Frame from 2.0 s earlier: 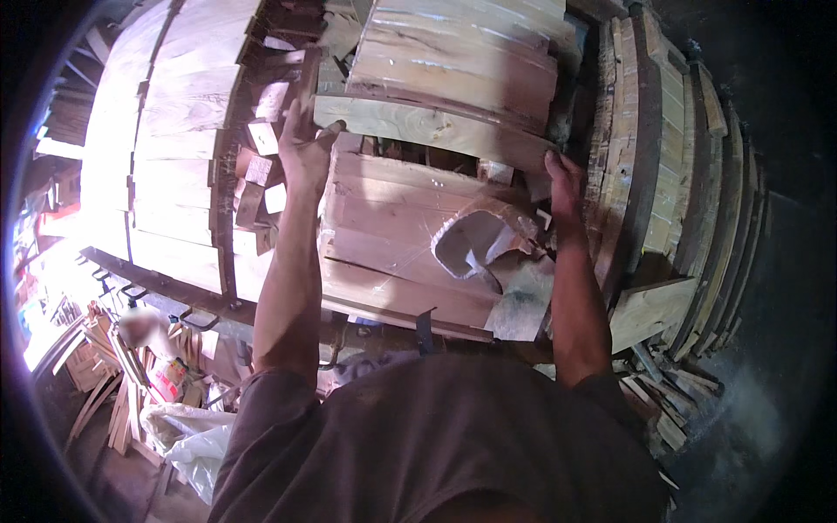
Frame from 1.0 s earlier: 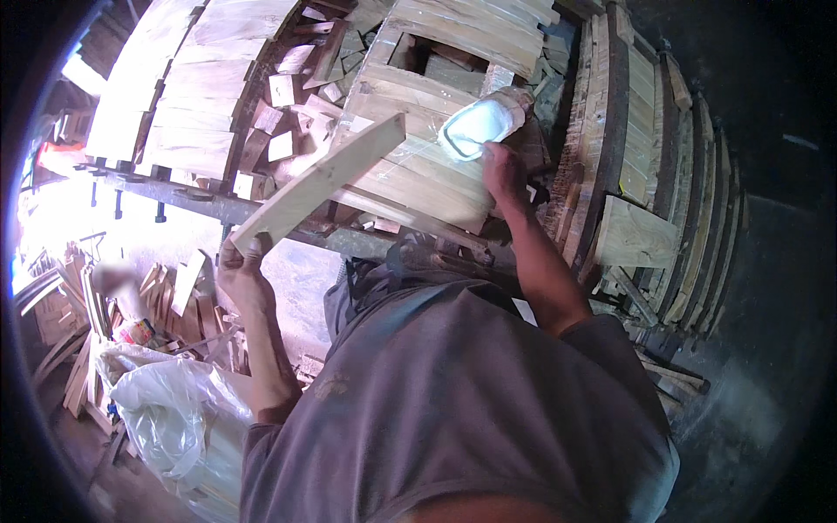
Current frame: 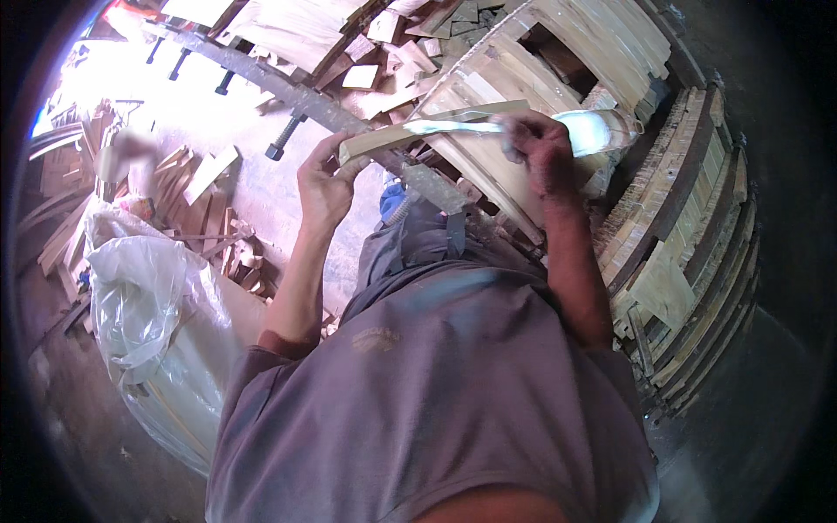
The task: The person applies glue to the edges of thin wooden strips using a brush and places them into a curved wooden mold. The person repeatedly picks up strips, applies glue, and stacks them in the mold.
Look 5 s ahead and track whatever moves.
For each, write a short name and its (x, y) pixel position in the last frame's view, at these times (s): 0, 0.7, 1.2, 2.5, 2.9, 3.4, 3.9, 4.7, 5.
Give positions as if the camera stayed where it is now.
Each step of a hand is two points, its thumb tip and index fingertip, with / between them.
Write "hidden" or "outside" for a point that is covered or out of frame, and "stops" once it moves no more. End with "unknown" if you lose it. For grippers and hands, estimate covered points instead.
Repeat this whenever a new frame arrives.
pale wooden strip with a knot: (432, 126) (422, 125) (426, 119) (423, 116) (433, 113) (436, 113) (434, 116) (426, 118) (433, 108)
glue brush: (458, 127) (477, 109) (519, 104) (495, 116) (532, 99) (543, 112) (551, 105) (458, 97) (585, 145)
left hand: (366, 160)/(350, 135) (363, 155)/(340, 124) (354, 149)/(331, 119) (356, 144)/(322, 109) (354, 142)/(317, 108) (358, 142)/(318, 105) (357, 147)/(318, 110) (371, 144)/(323, 103) (363, 134)/(321, 97)
right hand: (506, 125)/(496, 122) (512, 103)/(511, 101) (546, 107)/(546, 107) (520, 128)/(516, 124) (542, 120)/(540, 118) (548, 127)/(555, 121) (558, 116)/(564, 110) (493, 120)/(493, 109) (598, 162)/(602, 157)

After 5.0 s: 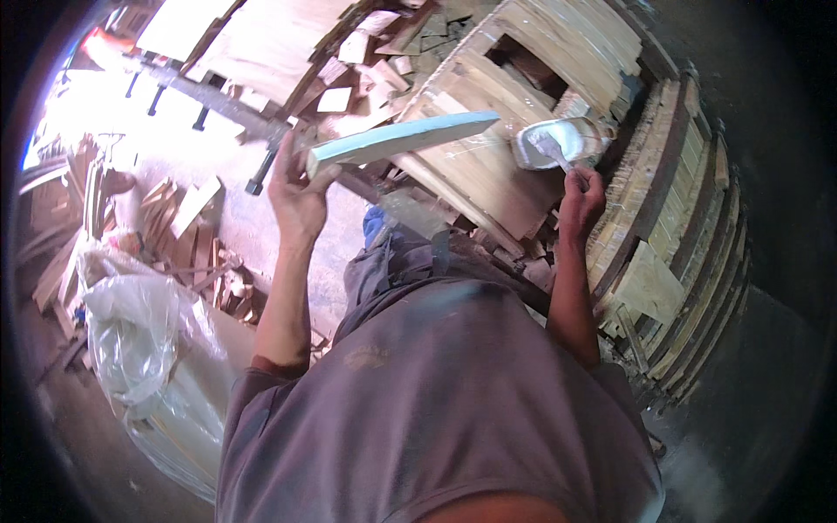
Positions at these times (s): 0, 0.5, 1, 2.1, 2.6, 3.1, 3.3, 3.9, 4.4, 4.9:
pale wooden strip with a knot: (403, 136) (448, 76) (546, 82) (540, 77) (536, 69) stops
pale wooden strip: (504, 86) (504, 86) (504, 86) (504, 86) (520, 97) (532, 104) (537, 117) (528, 102) (503, 113) (472, 105)
glue brush: (558, 156) (551, 162) (551, 162) (551, 162) (551, 162) (551, 162) (639, 190) (599, 91) (581, 83) (584, 83)
cut plastic glue jug: (562, 143) (562, 143) (562, 143) (562, 143) (565, 133) (599, 141) (660, 171) (606, 78) (590, 60) (590, 60)
left hand: (335, 169)/(292, 134) (336, 75)/(305, 68) (485, 33)/(482, 32) (476, 45)/(475, 38) (452, 72)/(445, 58) (473, 76)/(488, 66) (477, 82)/(486, 73) (459, 77)/(458, 78) (413, 103)/(420, 92) (364, 120)/(368, 103)
right hand: (572, 172)/(576, 166) (582, 199)/(588, 182) (601, 147)/(594, 148) (588, 133)/(583, 135) (603, 138)/(605, 130) (626, 147)/(633, 142) (695, 204)/(703, 200) (642, 71)/(649, 73) (583, 89)/(588, 80) (599, 89)/(592, 88)

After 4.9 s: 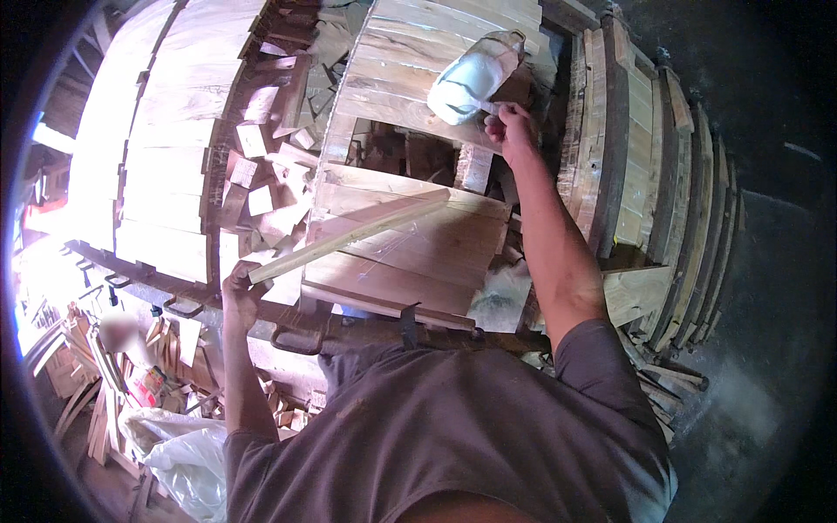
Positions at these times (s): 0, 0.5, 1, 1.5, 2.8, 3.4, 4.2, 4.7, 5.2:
pale wooden strip: (353, 233) (326, 274) (297, 331) (312, 324) (318, 306) (292, 329) (314, 308) (329, 297) (323, 294)
glue brush: (481, 105) (418, 156) (308, 280) (371, 237) (407, 224) (282, 281) (418, 218) (316, 294) (436, 206)
left hand: (271, 286)/(264, 272) (268, 313)/(261, 297) (269, 344)/(259, 330) (263, 340)/(254, 327) (258, 337)/(246, 318) (269, 342)/(256, 324) (262, 340)/(251, 326) (256, 338)/(246, 324) (255, 335)/(243, 319)
right hand: (501, 103)/(494, 106) (475, 173)/(455, 175) (315, 306)/(320, 299) (397, 242)/(401, 240) (420, 248)/(424, 242) (305, 336)/(298, 330) (441, 242)/(437, 241) (357, 343)/(348, 351) (455, 226)/(456, 219)

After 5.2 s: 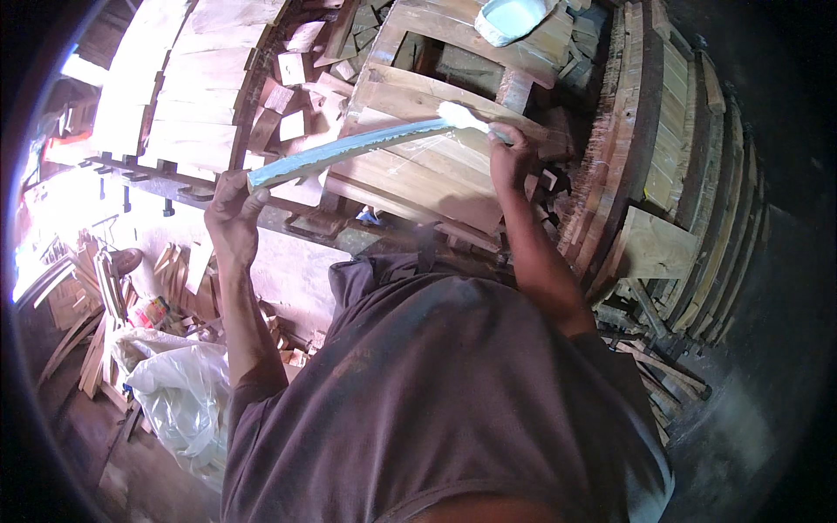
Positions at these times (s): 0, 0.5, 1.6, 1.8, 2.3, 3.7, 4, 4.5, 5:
pale wooden strip: (353, 146) (341, 151) (466, 71) (465, 71) (468, 58) (456, 50) stops
tapered wooden strip: (442, 93) (442, 93) (442, 93) (442, 93) (442, 93) (463, 93) (460, 82) (436, 121) (382, 152)
glue brush: (473, 122) (387, 141) (581, 181) (580, 178) (599, 177) (540, 35) (507, 30) (528, 41) (512, 98)
left hand: (268, 192)/(260, 172) (275, 191)/(267, 171) (389, 49)/(391, 52) (391, 52)/(394, 56) (451, 60)/(461, 59) (436, 91)/(436, 87) (433, 95)/(437, 85) (359, 146)/(359, 131) (308, 185)/(309, 173)
right hand: (492, 135)/(493, 127) (428, 158)/(414, 155) (589, 207)/(591, 197) (593, 206)/(597, 198) (606, 206)/(613, 198) (562, 51)/(567, 47) (514, 24)/(519, 29) (548, 44)/(543, 56) (540, 113)/(526, 123)

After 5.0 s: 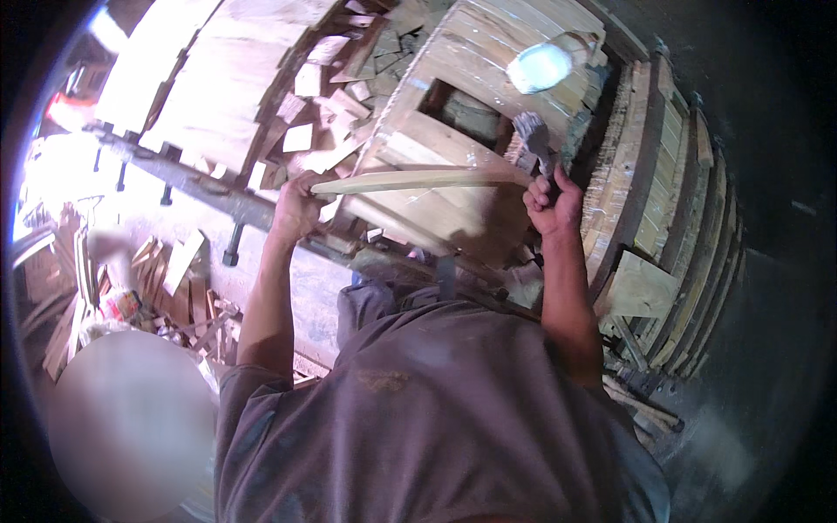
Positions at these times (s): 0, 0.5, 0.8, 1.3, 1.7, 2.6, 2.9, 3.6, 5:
tapered wooden strip: (418, 179) (338, 240) (320, 245) (337, 235) (353, 220) (344, 222) (341, 230) (319, 237) (388, 223)
glue brush: (539, 146) (395, 199) (334, 220) (405, 201) (450, 189) (430, 197) (317, 227) (353, 216) (491, 195)
left hand: (329, 200)/(333, 188) (299, 246)/(296, 230) (299, 246)/(293, 233) (293, 242)/(290, 226) (284, 237)/(281, 222) (285, 230)/(282, 218) (287, 234)/(284, 220) (290, 234)/(285, 222) (281, 236)/(276, 221)
right hand: (561, 164)/(548, 171) (435, 185)/(433, 195) (371, 202)/(375, 209) (444, 193)/(444, 197) (479, 191)/(480, 191) (449, 211)/(452, 200) (341, 230)/(339, 216) (391, 222)/(388, 212) (501, 203)/(507, 198)

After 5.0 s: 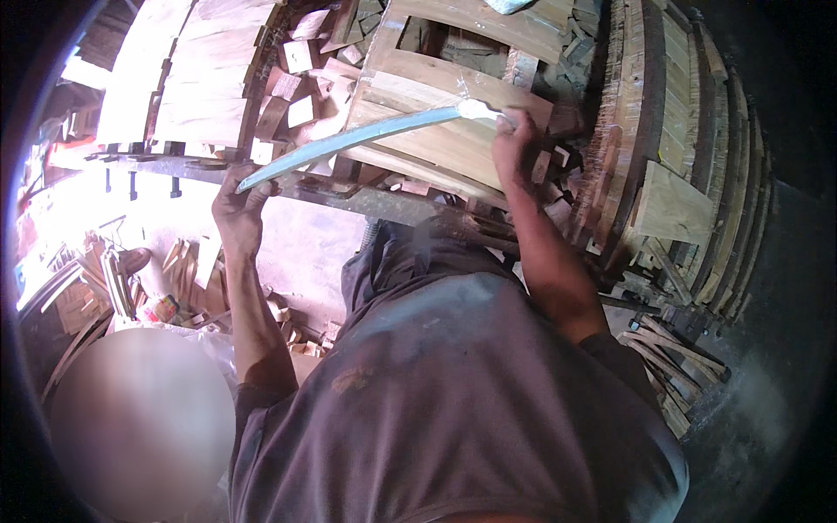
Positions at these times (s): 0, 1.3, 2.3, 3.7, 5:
tapered wooden strip: (356, 136) (396, 76) (466, 35) (460, 27) hidden
wide wooden strip with glue drips: (455, 81) (455, 81) (455, 81) (442, 60) (380, 136)
glue brush: (487, 112) (543, 101) (558, 71) (545, 72) (517, 31)
left hand: (268, 184)/(262, 171) (287, 91)/(305, 92) (403, 40)/(381, 34) (363, 59)/(357, 48) (307, 178)/(298, 163)
right hand: (500, 119)/(505, 113) (568, 124)/(567, 122) (574, 92)/(575, 88) (562, 96)/(556, 94) (541, 20)/(531, 30)

